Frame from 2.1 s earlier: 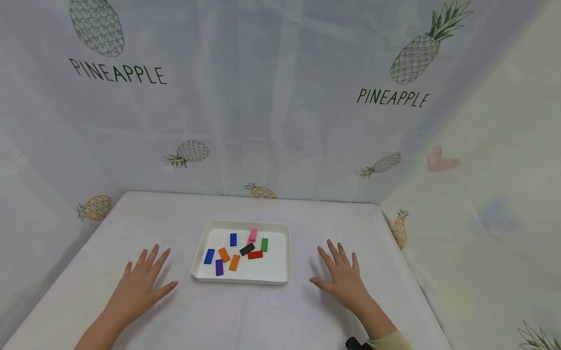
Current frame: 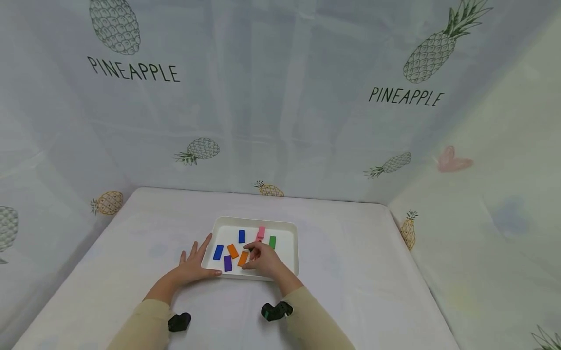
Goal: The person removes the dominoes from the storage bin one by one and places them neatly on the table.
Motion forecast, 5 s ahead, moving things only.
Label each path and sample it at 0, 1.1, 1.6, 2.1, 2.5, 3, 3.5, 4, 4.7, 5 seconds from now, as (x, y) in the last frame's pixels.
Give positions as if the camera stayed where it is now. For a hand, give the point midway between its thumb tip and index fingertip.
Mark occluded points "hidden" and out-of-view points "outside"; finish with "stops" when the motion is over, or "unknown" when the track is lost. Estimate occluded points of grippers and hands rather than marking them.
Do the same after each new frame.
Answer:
orange domino: (243, 259) (244, 259) (246, 263) (249, 261) (260, 253) (282, 247) (301, 241) (309, 243) (307, 249) (306, 249)
right hand: (242, 262) (241, 264) (243, 267) (248, 264) (258, 257) (281, 250) (302, 244) (311, 246) (310, 250) (309, 252)

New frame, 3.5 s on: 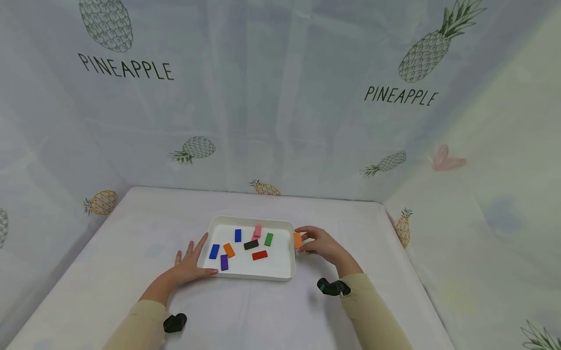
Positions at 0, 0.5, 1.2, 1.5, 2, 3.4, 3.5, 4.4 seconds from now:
right hand: (298, 243) (307, 245) (306, 249) (305, 251) (305, 250) (274, 235) (272, 236) (268, 241)

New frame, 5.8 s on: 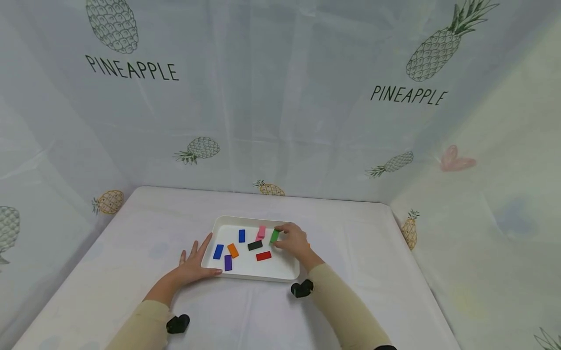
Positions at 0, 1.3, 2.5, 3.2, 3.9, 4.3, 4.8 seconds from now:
green domino: (274, 236) (309, 244) (316, 249) stops
right hand: (274, 239) (310, 247) (318, 253) (317, 254) (319, 252) (313, 242) (285, 246)

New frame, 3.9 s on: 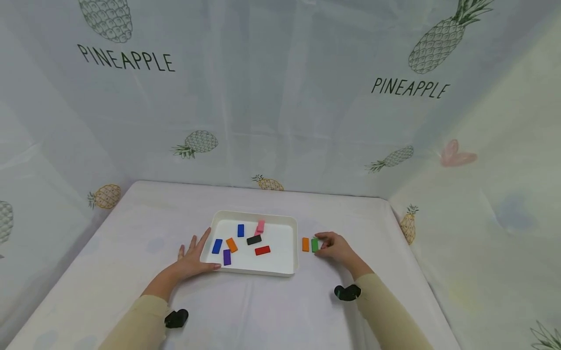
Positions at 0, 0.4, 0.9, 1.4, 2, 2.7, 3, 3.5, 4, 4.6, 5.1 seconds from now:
right hand: (317, 248) (312, 238) (284, 241) (264, 248) (260, 253) (260, 259) (259, 260) (259, 261) (259, 262) (261, 262) (268, 261)

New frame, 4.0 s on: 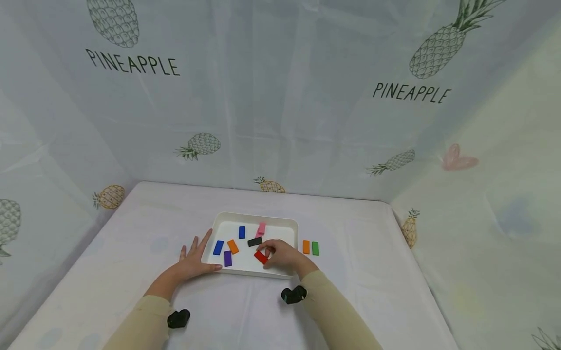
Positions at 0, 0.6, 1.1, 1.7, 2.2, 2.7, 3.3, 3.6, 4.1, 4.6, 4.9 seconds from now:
red domino: (261, 258) (264, 258) (271, 257) (294, 247) (314, 244) (322, 247) stops
right hand: (260, 263) (262, 263) (269, 263) (293, 251) (314, 248) (323, 250) stops

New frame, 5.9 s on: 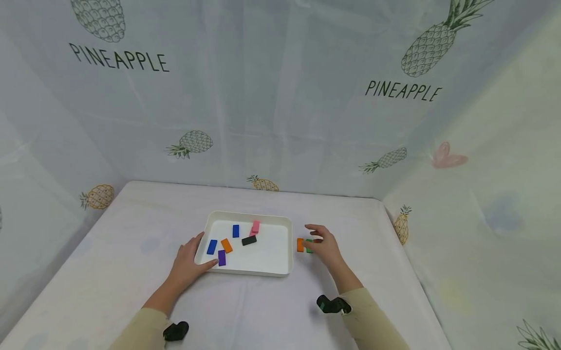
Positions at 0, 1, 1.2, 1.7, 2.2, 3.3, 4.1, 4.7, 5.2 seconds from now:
black domino: (249, 240) (249, 240) (249, 240) (249, 240) (251, 243) (249, 249) (251, 251) (254, 253) (257, 254)

